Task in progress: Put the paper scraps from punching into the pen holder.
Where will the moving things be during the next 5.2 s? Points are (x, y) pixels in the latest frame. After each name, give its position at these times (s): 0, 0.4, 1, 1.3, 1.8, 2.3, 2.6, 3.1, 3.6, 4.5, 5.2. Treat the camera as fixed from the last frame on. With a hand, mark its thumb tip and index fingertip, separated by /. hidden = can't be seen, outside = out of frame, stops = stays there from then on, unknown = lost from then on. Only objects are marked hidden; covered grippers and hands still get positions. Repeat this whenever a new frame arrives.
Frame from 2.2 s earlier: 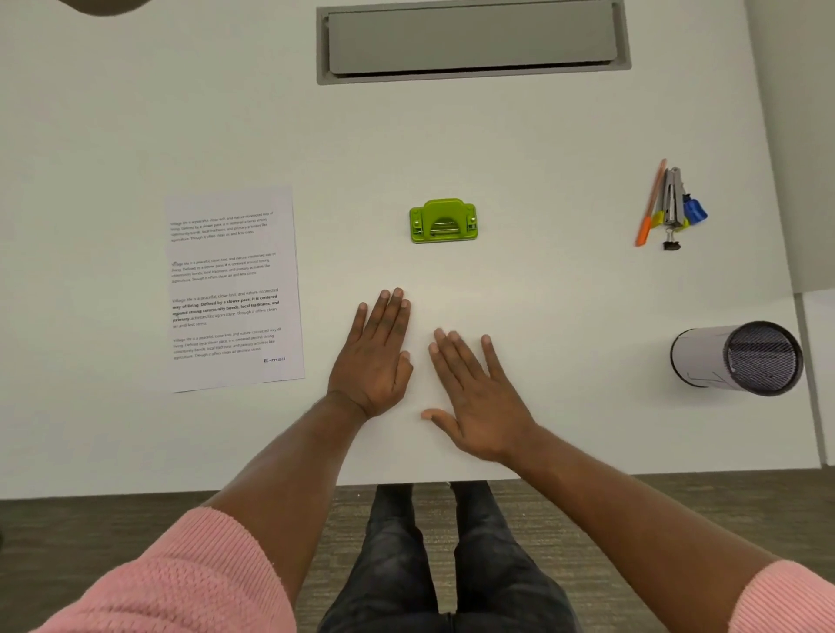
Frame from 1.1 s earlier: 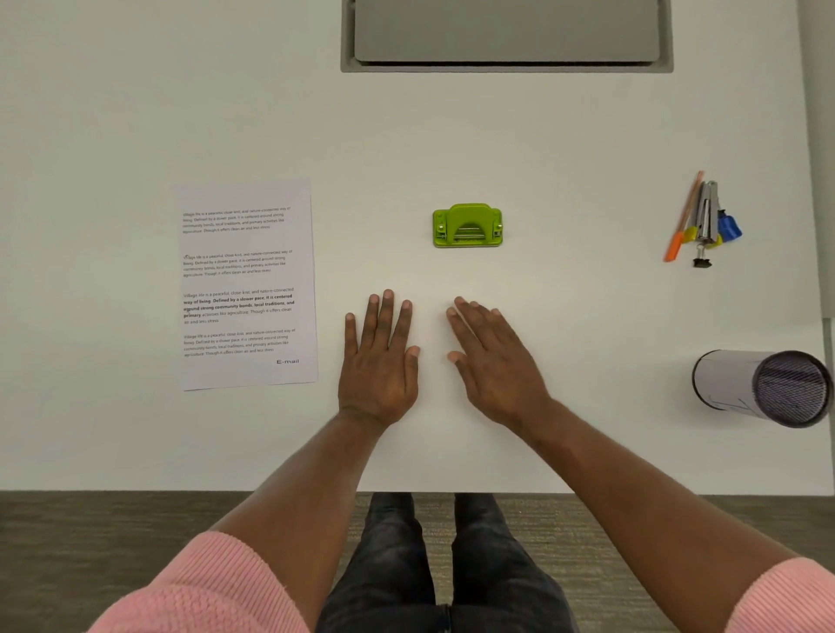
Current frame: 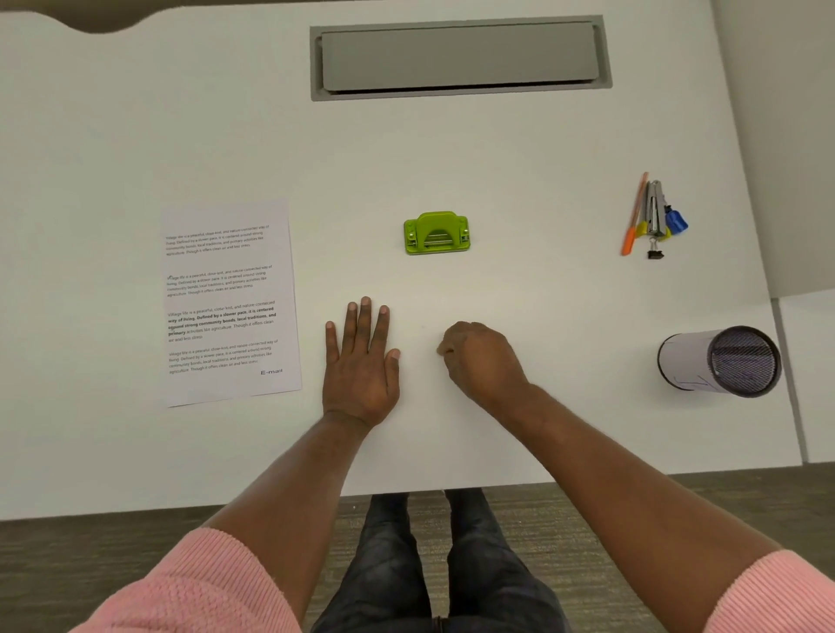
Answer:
small white paper scraps: (459, 351) (477, 350) (593, 358) (664, 345) (733, 353) (721, 354) hidden hidden hidden hidden hidden
small white paper scraps: hidden hidden hidden (422, 354) (422, 354) (422, 354) (422, 354) (422, 354) (422, 354) (444, 366) (461, 361)
left hand: (389, 351)/(377, 308) (431, 361)/(418, 315) (569, 362)/(559, 311) (574, 369)/(568, 317) (573, 369)/(568, 317) (573, 367)/(568, 316) (573, 369)/(569, 316) (534, 356)/(530, 315) (397, 368)/(378, 330) (397, 369)/(377, 330) (413, 367)/(394, 326)
right hand: (459, 353)/(444, 352) (486, 355)/(477, 343) (604, 361)/(607, 348) (683, 348)/(691, 336) (759, 360)/(744, 343) (746, 360)/(730, 350) (748, 353)/(741, 333) (573, 364)/(560, 337) (433, 354)/(425, 319) (479, 384)/(460, 372) (475, 367)/(468, 362)

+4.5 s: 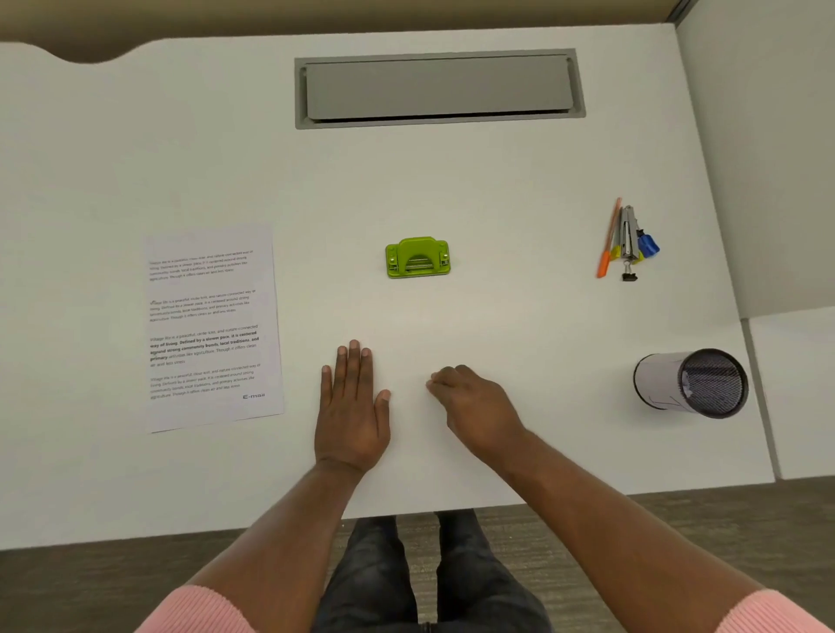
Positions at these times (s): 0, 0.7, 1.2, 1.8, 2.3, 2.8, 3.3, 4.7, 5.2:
small white paper scraps: (428, 385) (444, 381) (571, 375) (675, 374) (673, 372) hidden hidden hidden hidden
small white paper scraps: hidden hidden hidden hidden hidden (444, 390) (444, 390) (423, 392) (465, 400)
left hand: (378, 392)/(359, 353) (393, 390)/(375, 349) (597, 404)/(583, 334) (724, 420)/(707, 333) (723, 416)/(704, 333) (706, 423)/(690, 334) (569, 419)/(551, 355) (408, 408)/(387, 360) (447, 407)/(425, 351)
right hand: (459, 406)/(441, 394) (454, 390)/(447, 385) (610, 375)/(614, 367) (730, 382)/(732, 371) (733, 389)/(731, 372) (729, 396)/(723, 371) (625, 386)/(617, 370) (441, 407)/(436, 404) (472, 400)/(467, 389)

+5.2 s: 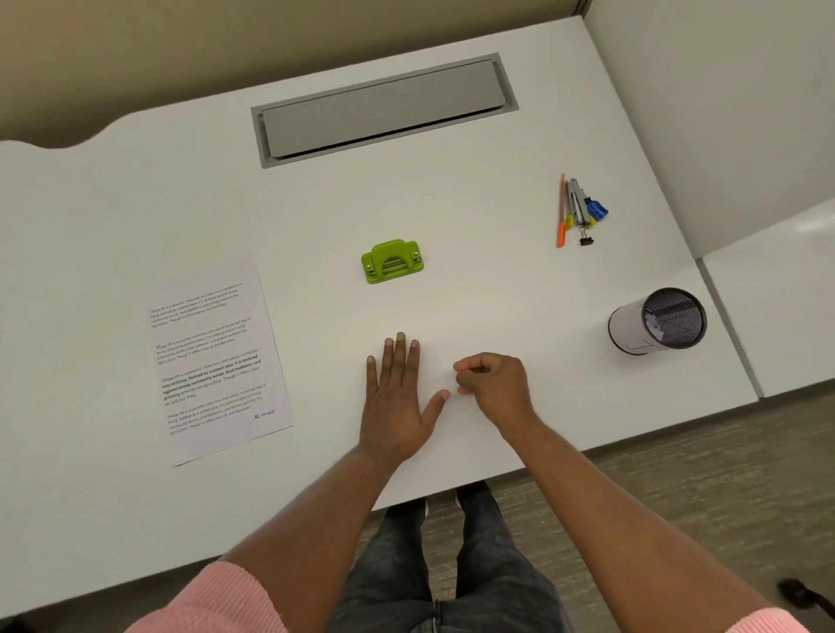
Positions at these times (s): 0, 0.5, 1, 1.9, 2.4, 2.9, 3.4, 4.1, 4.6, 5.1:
small white paper scraps: (457, 377) (595, 330) (680, 312) hidden hidden hidden hidden hidden hidden hidden
small white paper scraps: hidden hidden hidden hidden (436, 362) (427, 356) (466, 346) (530, 330) (668, 312) (693, 313)
left hand: (443, 388)/(413, 341) (586, 363)/(558, 291) (685, 341)/(657, 269) (556, 330)/(531, 271) (422, 370)/(393, 323) (412, 374)/(400, 347) (410, 370)/(400, 347) (470, 362)/(450, 314) (643, 347)/(625, 272) (694, 345)/(669, 281)
right hand: (463, 377)/(457, 367) (600, 326)/(602, 315) (688, 313)/(682, 306) (583, 319)/(628, 270) (456, 362)/(472, 315) (435, 355)/(435, 355) (462, 339)/(462, 345) (537, 339)/(532, 331) (669, 318)/(669, 313) (696, 316)/(695, 315)

